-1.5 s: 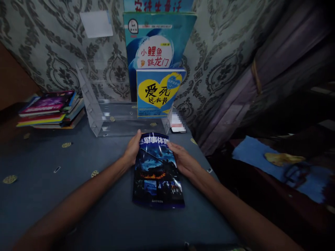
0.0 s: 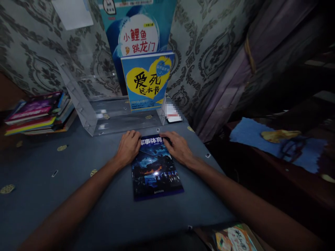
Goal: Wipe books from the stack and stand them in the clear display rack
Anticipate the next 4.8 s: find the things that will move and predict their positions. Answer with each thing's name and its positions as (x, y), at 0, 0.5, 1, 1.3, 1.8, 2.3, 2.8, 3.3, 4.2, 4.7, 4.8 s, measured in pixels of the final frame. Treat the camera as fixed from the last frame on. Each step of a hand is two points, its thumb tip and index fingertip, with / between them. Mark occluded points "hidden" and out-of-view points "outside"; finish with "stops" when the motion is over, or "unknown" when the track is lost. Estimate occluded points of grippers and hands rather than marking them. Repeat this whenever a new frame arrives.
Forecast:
dark blue military magazine: (155, 166) (155, 165) (155, 166) (155, 166) (155, 165) (152, 167) (150, 169) (149, 169) (147, 167) (144, 130) (138, 153)
left hand: (139, 139)/(141, 140) (139, 139)/(141, 140) (139, 139)/(141, 140) (139, 139)/(141, 140) (139, 139)/(141, 140) (139, 138)/(141, 139) (149, 155)/(152, 149) (141, 152)/(142, 142) (138, 146)/(140, 139) (128, 156)/(145, 131) (137, 176)/(158, 160)
right hand: (164, 139)/(158, 136) (164, 139)/(158, 135) (164, 138)/(158, 135) (165, 138)/(159, 137) (163, 139)/(158, 135) (164, 139)/(158, 136) (165, 137)/(159, 134) (163, 139)/(157, 138) (156, 145)/(156, 132) (161, 116)/(156, 112) (166, 123)/(157, 128)

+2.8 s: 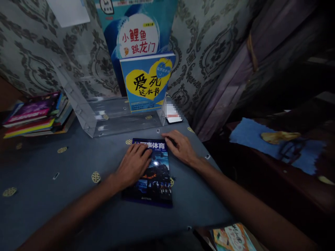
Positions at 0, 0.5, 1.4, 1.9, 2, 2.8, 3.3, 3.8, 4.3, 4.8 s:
dark blue military magazine: (150, 171) (149, 171) (147, 169) (144, 137) (139, 157) (141, 172) stops
left hand: (149, 157)/(152, 151) (142, 154)/(142, 144) (138, 150)/(141, 142) (129, 164)/(146, 139) (137, 181)/(159, 165) (150, 192)/(159, 179) (149, 192)/(160, 182) (141, 176)/(144, 166) (123, 160)/(127, 151) (131, 171)/(132, 162)
right hand: (166, 139)/(159, 136) (163, 141)/(157, 140) (156, 147)/(156, 133) (162, 121)/(156, 116) (166, 127)/(158, 131) (117, 166)/(108, 162) (149, 163)/(138, 154) (157, 167)/(149, 155) (160, 171)/(155, 154) (163, 178)/(155, 164)

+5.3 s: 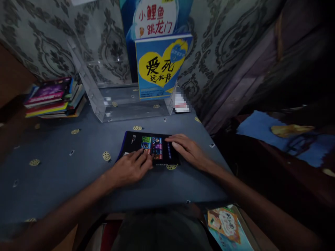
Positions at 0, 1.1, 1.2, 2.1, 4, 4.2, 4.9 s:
dark blue military magazine: (150, 149) (140, 115) (139, 119) (139, 120) (132, 108) (134, 113) (137, 117)
left hand: (152, 167)/(152, 157) (115, 109)/(125, 114) unknown
right hand: (171, 146)/(163, 142) (153, 117)/(148, 115) (152, 119)/(148, 116) (151, 125)/(148, 123) (149, 71)/(148, 84) (150, 78)/(150, 90) (155, 81)/(156, 96)

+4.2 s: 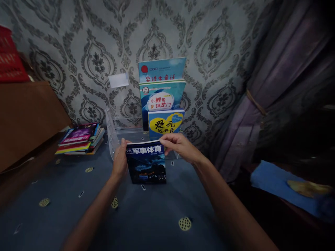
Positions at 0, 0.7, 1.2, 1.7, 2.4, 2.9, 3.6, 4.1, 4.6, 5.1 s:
dark blue military magazine: (147, 162) (148, 167) (145, 165) (130, 182) (134, 190) (135, 191) (144, 189) (146, 192) stops
left hand: (124, 137)/(132, 145) (126, 136)/(132, 146) (126, 134)/(130, 146) (135, 140)/(133, 150) (154, 197)/(152, 194) (150, 195)/(151, 196) (137, 240)/(135, 203) (140, 231)/(141, 220) (139, 226)/(142, 230) (133, 223)/(141, 230)
right hand: (159, 141)/(159, 146) (163, 144)/(163, 151) (160, 144)/(158, 151) (146, 169)/(146, 168) (156, 180)/(157, 184) (155, 176)/(157, 183) (162, 176)/(162, 174) (163, 174)/(162, 172) stops

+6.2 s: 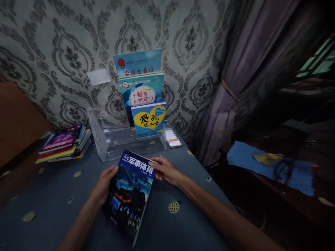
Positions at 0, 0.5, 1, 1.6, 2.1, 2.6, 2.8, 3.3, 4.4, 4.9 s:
dark blue military magazine: (130, 195) (131, 176) (129, 162) (96, 130) (106, 107) (131, 107) (140, 108) (145, 109) (145, 103) (146, 103)
left hand: (122, 167)/(122, 170) (118, 158)/(122, 158) (117, 162)/(120, 163) (90, 136)/(91, 134) (103, 115)/(101, 111) (124, 111)/(122, 110) (131, 115)/(132, 112) (136, 131)/(136, 118) (143, 125)/(140, 123) (145, 121)/(140, 119)
right hand: (148, 164)/(148, 166) (144, 170)/(145, 173) (153, 131)/(154, 131) (160, 102)/(159, 106) (162, 103)/(160, 111) (161, 104)/(157, 110) (162, 103)/(158, 108) (162, 104)/(159, 112) (156, 107)/(155, 109) (157, 109)/(153, 108)

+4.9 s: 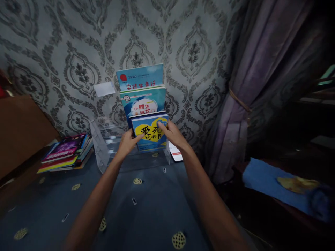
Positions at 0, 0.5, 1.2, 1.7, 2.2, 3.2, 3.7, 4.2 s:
dark blue military magazine: (147, 116) (148, 116) (141, 112) (141, 118) (140, 118) hidden hidden hidden
blue book with yellow heart: (150, 133) (151, 133) (145, 130) (144, 133) (142, 133) (151, 133) stops
left hand: (146, 134)/(142, 131) (147, 135)/(146, 132) (138, 128)/(137, 125) (141, 132)/(139, 129) (142, 135)/(137, 134) (148, 136)/(143, 144) (144, 136)/(138, 133) (139, 127)/(137, 115)
right hand: (158, 122)/(155, 120) (173, 113)/(160, 122) (165, 118)/(159, 128) unknown

